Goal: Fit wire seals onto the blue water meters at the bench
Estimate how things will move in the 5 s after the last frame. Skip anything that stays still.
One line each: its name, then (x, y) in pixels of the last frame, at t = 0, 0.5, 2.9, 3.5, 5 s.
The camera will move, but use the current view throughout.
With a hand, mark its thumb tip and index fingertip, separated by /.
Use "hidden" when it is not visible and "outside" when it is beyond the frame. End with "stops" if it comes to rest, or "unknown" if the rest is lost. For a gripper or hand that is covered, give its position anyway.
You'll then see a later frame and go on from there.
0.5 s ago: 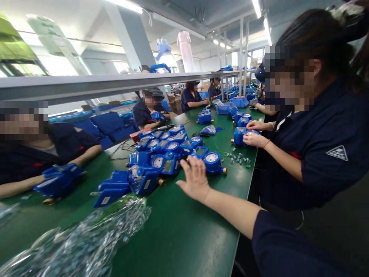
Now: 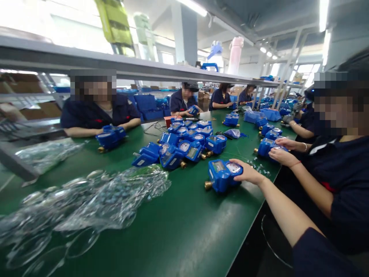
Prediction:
blue water meter: (224, 175) (204, 205) (166, 234) (165, 223) (165, 223)
right hand: (234, 178)/(230, 161) (221, 206)/(208, 183) unknown

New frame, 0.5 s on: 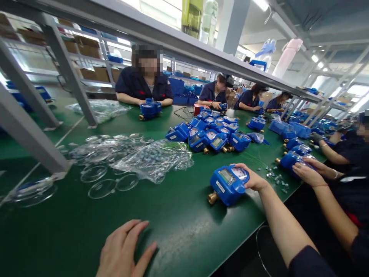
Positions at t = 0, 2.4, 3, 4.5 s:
blue water meter: (229, 184) (193, 194) (193, 186) (193, 186)
left hand: (157, 247)/(154, 223) (189, 224)/(191, 210) (193, 238)/(190, 219) (220, 201)/(214, 195)

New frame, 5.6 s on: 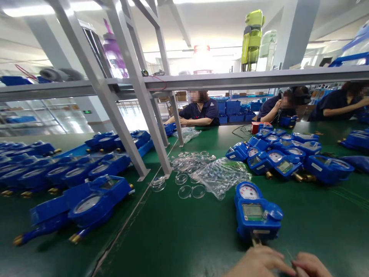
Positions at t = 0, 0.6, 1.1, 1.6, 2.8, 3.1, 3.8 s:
left hand: outside (279, 270)/(267, 244) (277, 257)/(280, 264) (284, 249)/(285, 253) (285, 248)/(286, 254) (285, 249)/(285, 257) (284, 251)/(285, 258)

